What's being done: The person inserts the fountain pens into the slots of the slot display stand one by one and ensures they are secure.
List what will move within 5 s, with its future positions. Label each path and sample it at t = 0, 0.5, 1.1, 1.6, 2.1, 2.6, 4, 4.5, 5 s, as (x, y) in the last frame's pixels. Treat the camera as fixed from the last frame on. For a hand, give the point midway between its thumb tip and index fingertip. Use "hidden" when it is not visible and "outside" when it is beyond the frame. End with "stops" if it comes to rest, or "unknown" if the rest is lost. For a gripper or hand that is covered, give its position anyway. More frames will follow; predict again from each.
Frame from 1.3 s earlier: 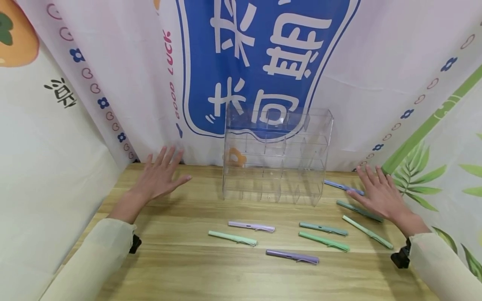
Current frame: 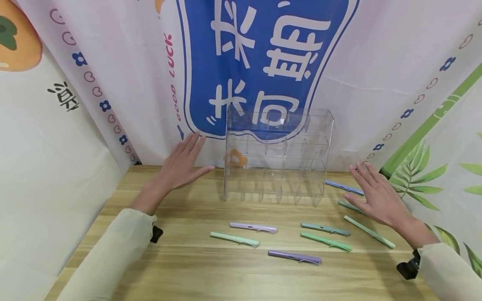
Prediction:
right hand: (340, 182) (325, 186) (298, 202) (278, 218) (262, 227) (255, 231) (252, 228) (255, 229) (261, 224)

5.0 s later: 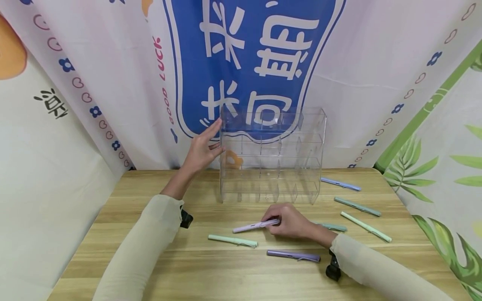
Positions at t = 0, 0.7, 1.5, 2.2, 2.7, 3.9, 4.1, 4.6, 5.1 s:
light lavender fountain pen: (257, 226) (265, 212) (292, 188) (315, 165) (328, 149) (330, 133) (329, 134) (325, 136) (324, 138)
right hand: (258, 224) (268, 211) (294, 188) (317, 166) (330, 151) (333, 133) (331, 133) (326, 135) (324, 137)

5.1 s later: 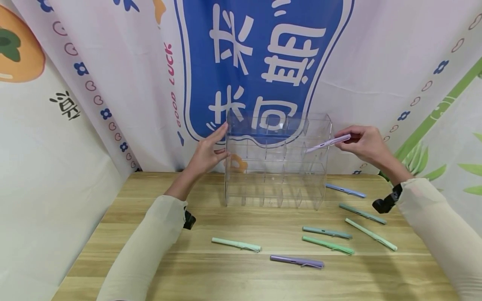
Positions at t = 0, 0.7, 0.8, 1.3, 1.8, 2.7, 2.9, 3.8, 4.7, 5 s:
right hand: (329, 142) (323, 144) (323, 144) (323, 144) (329, 143) (340, 163) (337, 170) (297, 199) (257, 229) (249, 235)

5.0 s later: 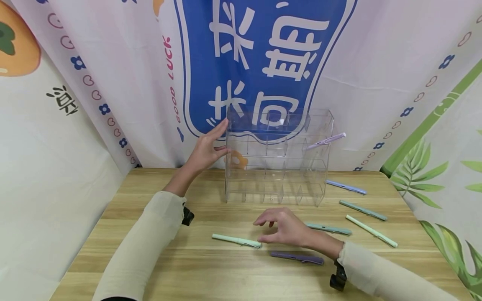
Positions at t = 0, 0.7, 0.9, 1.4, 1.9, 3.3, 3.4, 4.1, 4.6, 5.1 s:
pale mint green fountain pen: (236, 240) (236, 240) (236, 240) (237, 240) (237, 239) (252, 223) (253, 220) (269, 201) (283, 181) (292, 165)
right hand: (249, 232) (240, 244) (237, 245) (236, 245) (236, 243) (254, 223) (256, 221) (272, 203) (286, 185) (295, 169)

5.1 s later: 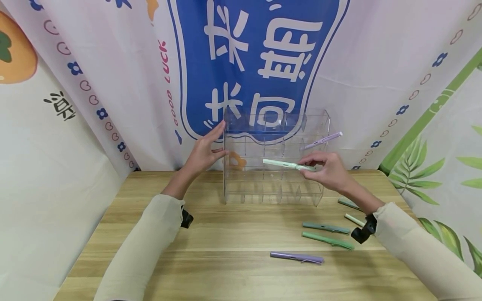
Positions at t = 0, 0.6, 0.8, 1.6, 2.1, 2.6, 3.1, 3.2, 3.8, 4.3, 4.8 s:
pale mint green fountain pen: (289, 166) (293, 150) (294, 145) (292, 136) (288, 137) (289, 136) (288, 137) (287, 138) (283, 140) stops
right hand: (292, 169) (297, 153) (298, 148) (294, 137) (289, 136) (289, 136) (289, 136) (288, 137) (282, 138) stops

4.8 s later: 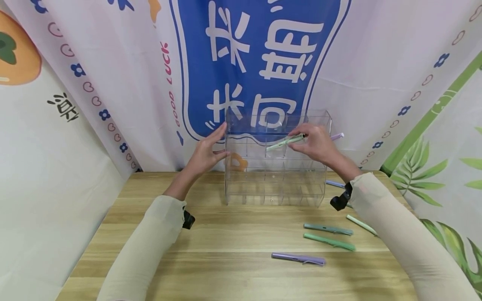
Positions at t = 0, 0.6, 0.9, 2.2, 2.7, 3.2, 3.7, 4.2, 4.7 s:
right hand: (282, 140) (287, 146) (287, 157) (295, 228) (299, 251) (300, 262) (299, 261) (299, 260) (298, 256)

